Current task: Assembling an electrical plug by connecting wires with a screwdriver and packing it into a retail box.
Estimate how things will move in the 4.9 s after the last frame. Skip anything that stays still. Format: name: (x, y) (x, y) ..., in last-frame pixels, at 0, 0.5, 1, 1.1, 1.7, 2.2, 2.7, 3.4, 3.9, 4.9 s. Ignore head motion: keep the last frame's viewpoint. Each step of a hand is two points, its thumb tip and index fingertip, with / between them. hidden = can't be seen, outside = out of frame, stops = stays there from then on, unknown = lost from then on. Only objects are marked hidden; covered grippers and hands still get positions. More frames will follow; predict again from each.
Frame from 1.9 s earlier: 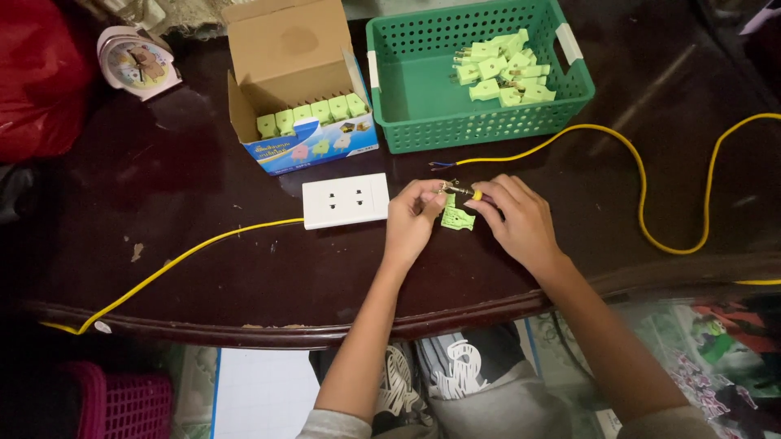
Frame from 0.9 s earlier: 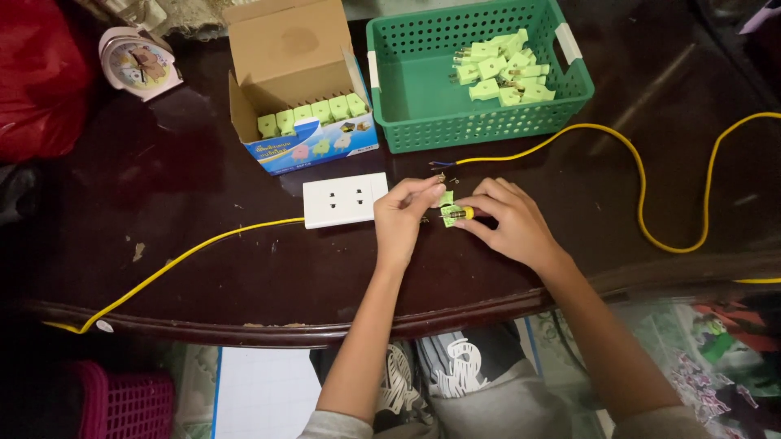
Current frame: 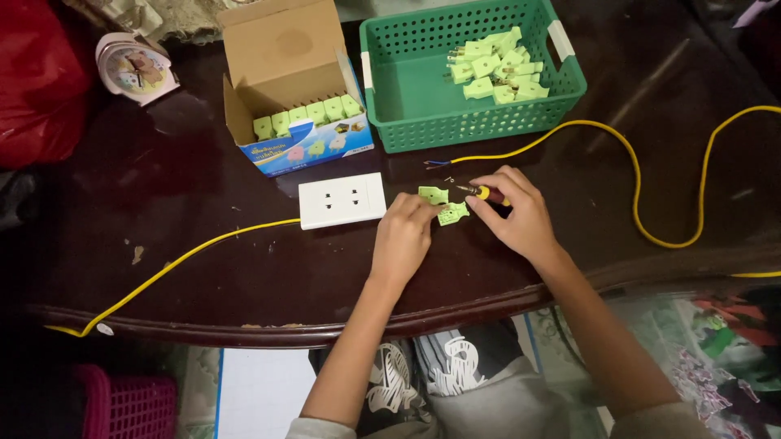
maroon and yellow screwdriver: (484, 193) (483, 193) (482, 192) (483, 192) (470, 203) (471, 201) (467, 197) (469, 204) (468, 197) (471, 206)
brass plug pin: hidden hidden (415, 218) (416, 219) (428, 197) (428, 198) (429, 200) stops
left hand: (428, 213)/(441, 212) (426, 216)/(438, 217) (414, 224)/(410, 219) (409, 221)/(406, 221) (424, 205)/(426, 193) (425, 204)/(427, 192) (427, 208)/(431, 196) stops
right hand: (470, 200)/(471, 184) (468, 201)/(471, 185) (471, 200)/(474, 183) (471, 201)/(476, 182) (461, 211)/(464, 196) (461, 208)/(463, 195) (463, 202)/(459, 193) (455, 218)/(465, 193) (462, 200)/(462, 193) (459, 217)/(470, 193)

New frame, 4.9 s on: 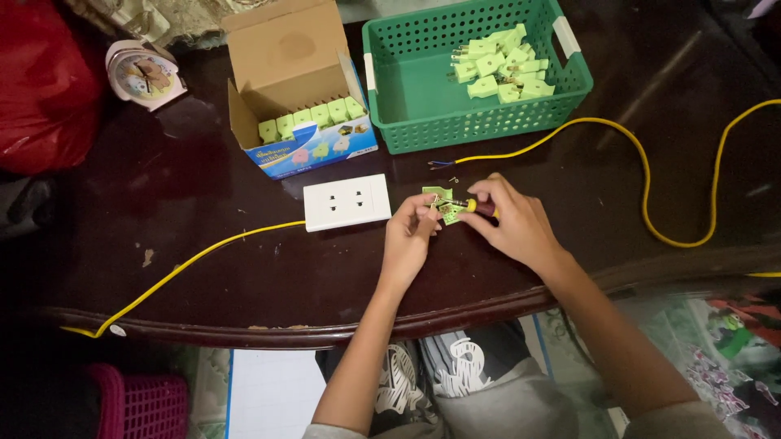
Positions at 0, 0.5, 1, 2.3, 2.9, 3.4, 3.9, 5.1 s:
maroon and yellow screwdriver: (475, 206) (473, 202) (474, 203) (474, 206) (474, 207) (467, 205) (467, 205) (502, 169)
right hand: (463, 217)/(473, 193) (460, 213)/(465, 190) (463, 208)/(468, 200) (459, 217)/(464, 193) (459, 221)/(471, 196) (464, 205)/(468, 206) (465, 208)/(468, 206) (490, 172)/(504, 168)

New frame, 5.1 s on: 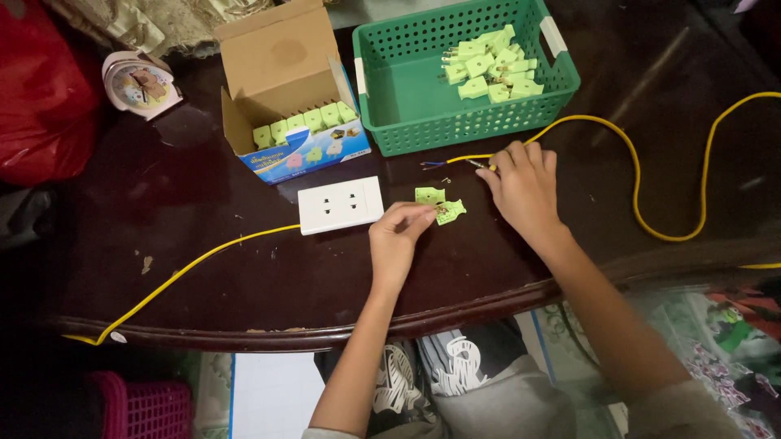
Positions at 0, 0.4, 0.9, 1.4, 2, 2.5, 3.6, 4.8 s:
maroon and yellow screwdriver: (493, 168) (512, 181) stops
light green plug cover half: (430, 195) (430, 195) (430, 195) (426, 195) (454, 212) (445, 216) stops
brass plug pin: (437, 210) (437, 214) (436, 218) hidden hidden (427, 227) stops
left hand: (436, 216)/(434, 207) (435, 217)/(437, 213) (426, 227)/(439, 225) (453, 235)/(436, 215) (448, 232)/(434, 215) (450, 239)/(426, 197) (450, 244)/(424, 197) (454, 245)/(422, 196)
right hand: (482, 171)/(495, 167) (458, 208)/(463, 196) (454, 214)/(461, 206) (430, 197)/(435, 181) (453, 224)/(457, 214) (445, 228)/(446, 219) stops

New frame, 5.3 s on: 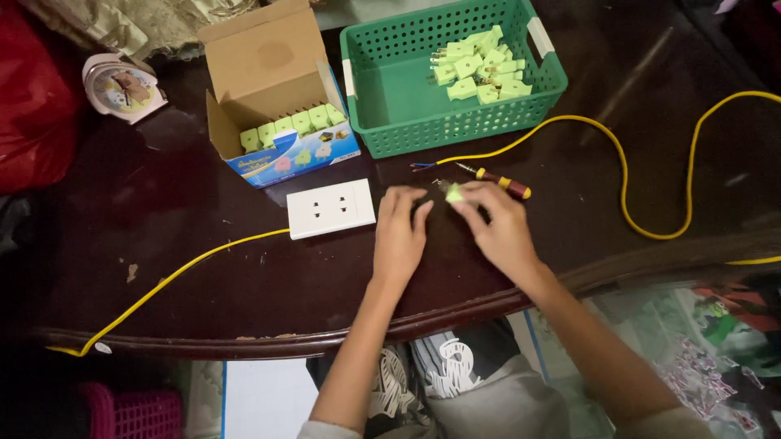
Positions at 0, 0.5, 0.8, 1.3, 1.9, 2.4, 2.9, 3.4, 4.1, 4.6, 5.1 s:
maroon and yellow screwdriver: (503, 182) (503, 182) (503, 182) (503, 182) (503, 182) (503, 182) (503, 182) (503, 182) (503, 182) (503, 182) (482, 170)
light green plug base half: (455, 195) (474, 189) (473, 186) (447, 199) (445, 188) (413, 165) (408, 170) (409, 170) (417, 172) stops
light green plug cover half: (455, 191) (474, 186) (473, 184) (447, 198) (445, 187) (413, 163) (408, 169) (409, 169) (417, 171) stops
brass plug pin: (438, 196) (460, 176) (472, 164) (445, 177) hidden hidden hidden hidden hidden hidden hidden
brass plug pin: (436, 202) (453, 178) (463, 165) (436, 180) hidden hidden hidden hidden hidden hidden hidden
left hand: (431, 204)/(425, 194) (443, 177)/(436, 181) (454, 175)/(445, 178) (450, 198)/(434, 191) (454, 208)/(443, 186) (419, 169)/(419, 166) (405, 174)/(409, 171) (406, 174)/(409, 171) (415, 174)/(419, 172) (411, 172)/(423, 174) (407, 174)/(417, 174)
right hand: (456, 203)/(459, 197) (480, 190)/(483, 180) (481, 180)/(477, 177) (459, 191)/(455, 195) (459, 183)/(455, 190) (422, 180)/(417, 169) (439, 177)/(446, 177) (435, 176)/(444, 168) (430, 172)/(434, 172) (427, 182)/(422, 171) (486, 179)/(490, 152)

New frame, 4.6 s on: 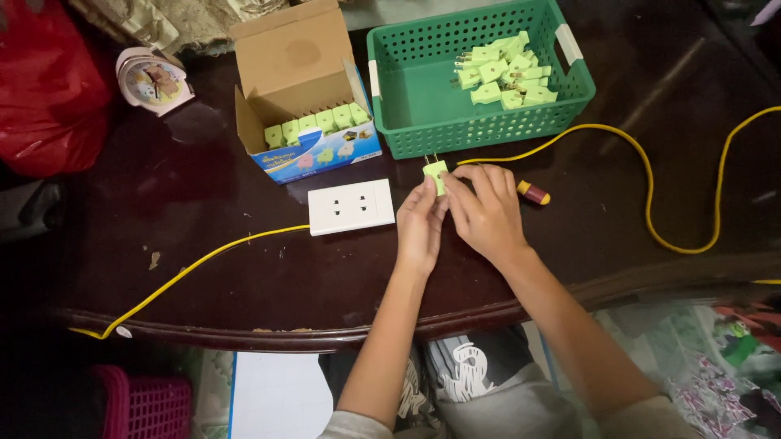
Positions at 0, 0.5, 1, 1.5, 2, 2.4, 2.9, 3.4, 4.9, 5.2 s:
maroon and yellow screwdriver: (522, 187) (503, 178) (465, 188) (467, 194) (469, 196) (469, 197) (466, 187) (467, 198) stops
right hand: (448, 187)/(443, 177) (506, 187)/(511, 160) (470, 198)/(462, 180) (459, 203)/(466, 184) (459, 204)/(475, 185) (449, 204)/(468, 181) (460, 191)/(463, 181) (454, 204)/(466, 190) (455, 200)/(466, 190) (448, 207)/(466, 181)

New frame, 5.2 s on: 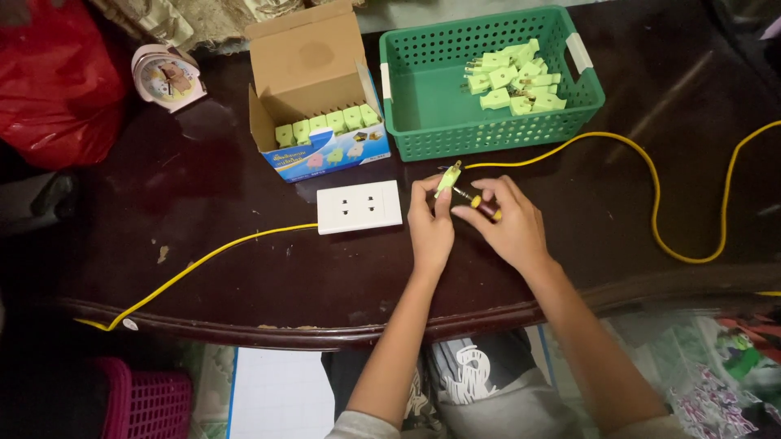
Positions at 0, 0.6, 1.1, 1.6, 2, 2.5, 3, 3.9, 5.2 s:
maroon and yellow screwdriver: (480, 204) (479, 202) (474, 196) (476, 198) (478, 203) (474, 202) (474, 201) (494, 194) (522, 204)
light green plug base half: (448, 180) (448, 180) (448, 180) (446, 179) (447, 180) (446, 182) (442, 181) (288, 136) hidden
light green plug cover half: (450, 180) (450, 180) (450, 180) (448, 179) (449, 180) (449, 182) (445, 181) (290, 136) hidden
left hand: (444, 187)/(443, 183) (443, 189)/(444, 182) (443, 189)/(444, 183) (442, 188)/(443, 182) (442, 188)/(443, 184) (443, 189)/(443, 185) (437, 190)/(436, 176) (295, 114)/(295, 105) (266, 132)/(268, 145)
right hand: (457, 210)/(476, 185) (459, 211)/(480, 189) (472, 193)/(472, 189) (467, 198)/(476, 195) (461, 211)/(482, 190) (468, 200)/(475, 204) (469, 199)/(476, 208) (476, 190)/(491, 181) (375, 107)/(385, 109)

